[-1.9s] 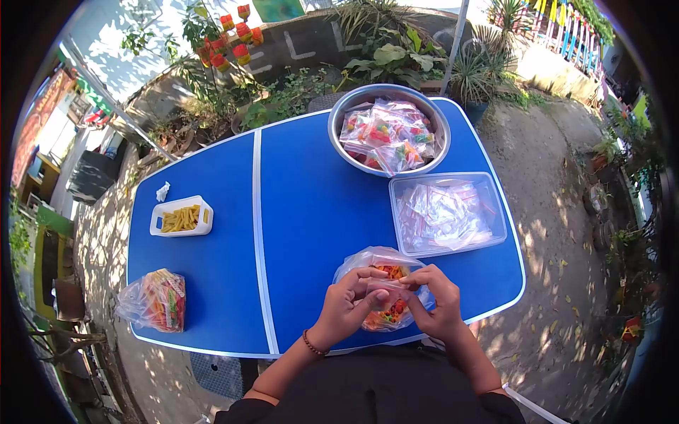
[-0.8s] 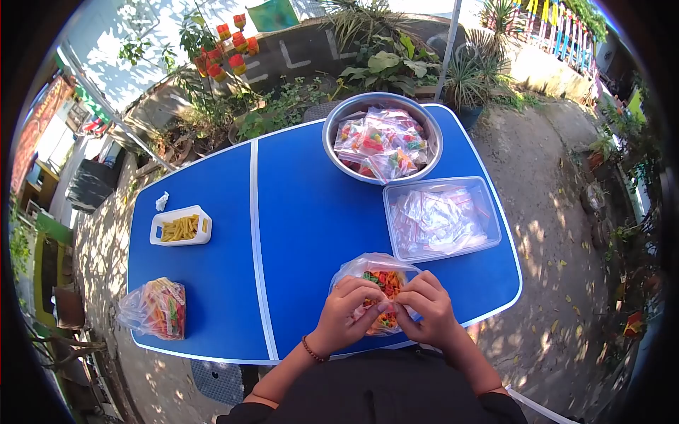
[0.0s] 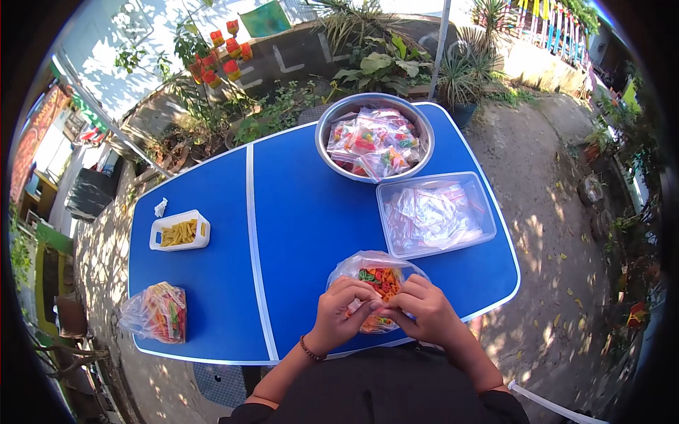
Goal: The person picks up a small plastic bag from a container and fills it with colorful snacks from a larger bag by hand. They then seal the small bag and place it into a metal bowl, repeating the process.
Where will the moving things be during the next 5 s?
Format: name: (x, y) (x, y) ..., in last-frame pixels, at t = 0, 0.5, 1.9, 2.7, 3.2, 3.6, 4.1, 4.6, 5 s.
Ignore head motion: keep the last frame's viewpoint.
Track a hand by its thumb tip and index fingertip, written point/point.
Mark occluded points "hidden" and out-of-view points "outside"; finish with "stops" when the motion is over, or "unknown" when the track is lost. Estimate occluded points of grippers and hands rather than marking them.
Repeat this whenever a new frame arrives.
small clear zip bag: (371, 308) (374, 299) (368, 132) hidden hidden hidden hidden hidden hidden
small clear zip bag: hidden hidden hidden (418, 211) (398, 219) (391, 247) (354, 280) (350, 287) (355, 291)
left hand: (379, 303)/(374, 300) (384, 303)/(380, 288) (355, 258)/(348, 240) (365, 288)/(362, 270) (387, 280)/(387, 262) (380, 278)/(369, 256) (344, 284)/(352, 272) (341, 273)/(349, 267) (358, 287)/(360, 281)
right hand: (389, 311)/(395, 309) (391, 302)/(390, 295) (405, 214)/(399, 205) (423, 239)/(417, 229) (429, 229)/(426, 223) (412, 252)/(405, 241) (378, 271)/(374, 264) (377, 297)/(369, 288) (397, 289)/(389, 280)

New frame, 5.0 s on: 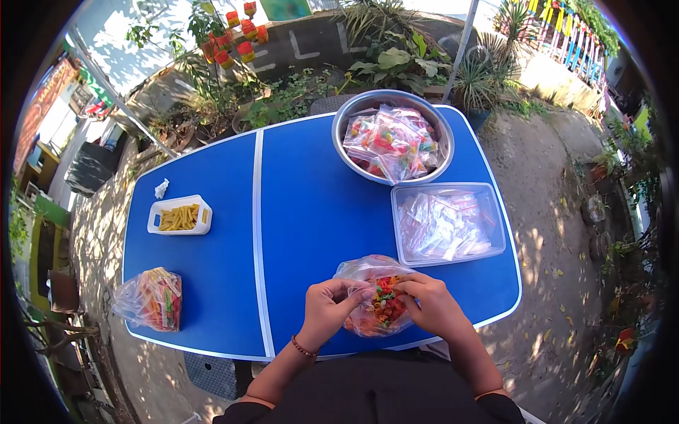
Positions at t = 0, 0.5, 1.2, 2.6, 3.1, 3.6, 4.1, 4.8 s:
small clear zip bag: (362, 296) (374, 304) (365, 294) (366, 286) (372, 300) (365, 293) (360, 292) (377, 308)
left hand: (366, 292)/(368, 286) (381, 310)/(380, 296) (365, 288)/(369, 281) (361, 284)/(367, 276) (376, 304)/(376, 290) (364, 290)/(368, 280) (349, 278)/(358, 270) (378, 309)/(380, 297)
right hand: (404, 297)/(397, 287) (392, 304)/(388, 296) (388, 303)/(381, 297) (394, 294)/(395, 289) (401, 296)/(399, 288) (403, 304)/(391, 295) (390, 294)/(384, 283) (396, 300)/(399, 292)

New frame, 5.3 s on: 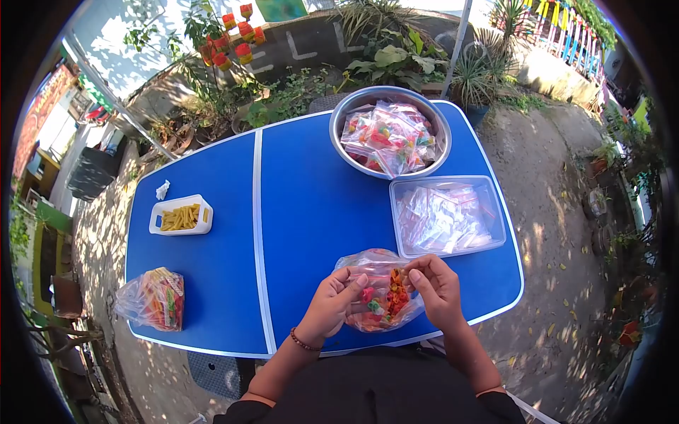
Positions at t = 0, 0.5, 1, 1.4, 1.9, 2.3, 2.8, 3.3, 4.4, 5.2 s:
small clear zip bag: (376, 287) (365, 290) (358, 282) (363, 290) (374, 301) (378, 300) (362, 286) (366, 289) (382, 296) (381, 300)
left hand: (364, 278)/(373, 270) (358, 274)/(368, 265) (352, 275)/(356, 265) (364, 292)/(363, 278) (374, 303)/(372, 286) (378, 303)/(377, 289) (351, 275)/(360, 266) (368, 290)/(371, 281) (377, 301)/(389, 279) (375, 297)/(374, 291)
right hand: (410, 276)/(404, 270) (396, 306)/(393, 291) (399, 299)/(399, 290) (388, 302)/(385, 292) (398, 298)/(393, 285) (395, 298)/(391, 289) (386, 291)/(381, 282) (393, 296)/(399, 284) (395, 302)/(396, 296) (398, 301)/(400, 296)

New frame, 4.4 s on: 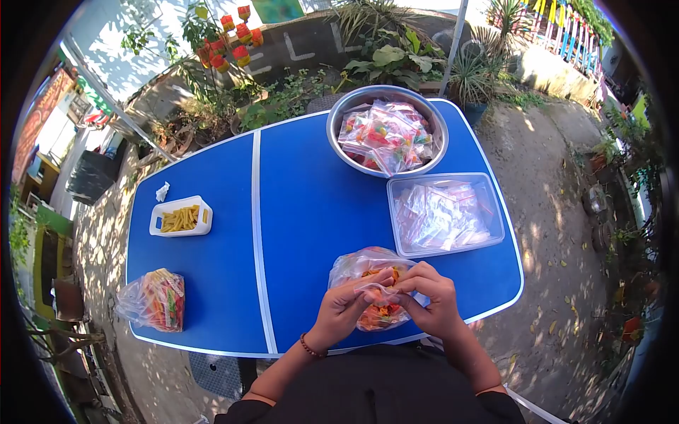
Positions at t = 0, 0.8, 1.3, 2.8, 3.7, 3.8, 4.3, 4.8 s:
small clear zip bag: (380, 294) (379, 297) (376, 301) (393, 122) hidden hidden hidden hidden
small clear zip bag: hidden hidden hidden hidden (457, 219) (452, 218) (458, 215) (377, 252)
left hand: (375, 299)/(387, 277) (374, 295)/(372, 288) (381, 299)/(374, 296) (372, 241)/(369, 219) (439, 278)/(448, 261) (438, 276)/(447, 260) (438, 263)/(442, 248) (373, 259)/(375, 235)
right hand: (393, 299)/(394, 293) (396, 298)/(398, 293) (393, 298)/(394, 293) (396, 208)/(394, 195) (476, 228)/(476, 224) (472, 226)/(473, 222) (478, 219)/(479, 219) (396, 250)/(398, 247)

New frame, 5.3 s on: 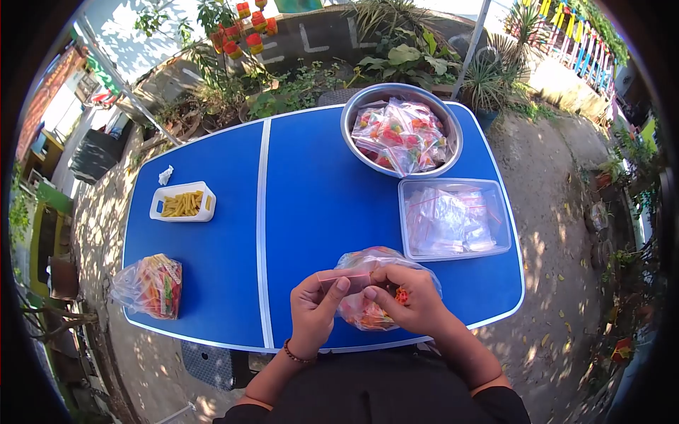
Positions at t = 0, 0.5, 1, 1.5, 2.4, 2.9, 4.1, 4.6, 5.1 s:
small clear zip bag: (353, 288) (357, 292) (368, 298) (370, 288) (377, 297) (385, 303) (366, 287) stops
left hand: (342, 280)/(353, 271) (362, 288)/(359, 281) (382, 302)/(375, 289) (378, 290)/(378, 275) (383, 301)/(378, 284) (386, 308)/(386, 288) (354, 269)/(368, 265) (354, 269)/(363, 261) (359, 273)/(369, 268)
right hand: (372, 290)/(371, 286) (384, 297)/(381, 289) (388, 298)/(389, 289) (401, 303)/(397, 291) (408, 287)/(407, 274) (401, 303)/(396, 292) (398, 303)/(397, 293) (408, 309)/(404, 300) (386, 300)/(388, 292)

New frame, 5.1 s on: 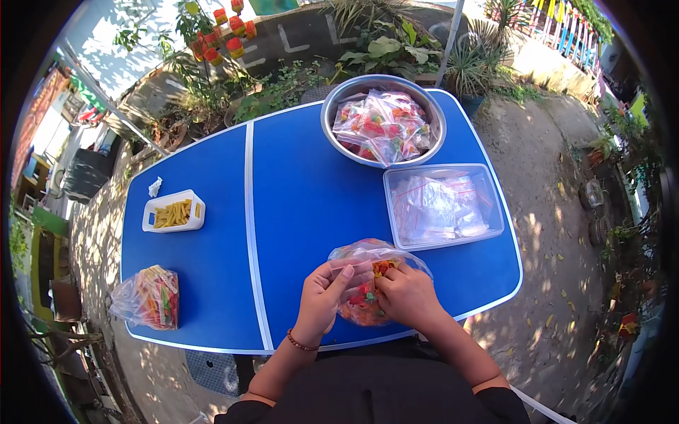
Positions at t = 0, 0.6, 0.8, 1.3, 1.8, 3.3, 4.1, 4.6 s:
small clear zip bag: (358, 281) (361, 283) (360, 281) (362, 284) (372, 292) (369, 290) (372, 294) (345, 278)
left hand: (348, 267)/(358, 262) (366, 285)/(362, 274) (364, 283)/(361, 272) (367, 288)/(361, 274) (378, 296)/(376, 280) (369, 293)/(361, 275) (366, 292)/(371, 280) (318, 259)/(336, 251)
right hand: (380, 293)/(382, 285) (398, 288)/(397, 278) (390, 291)/(388, 283) (392, 278)/(392, 275) (387, 284)/(388, 279) (396, 287)/(394, 277) (390, 297)/(384, 289) (382, 287)/(381, 273)

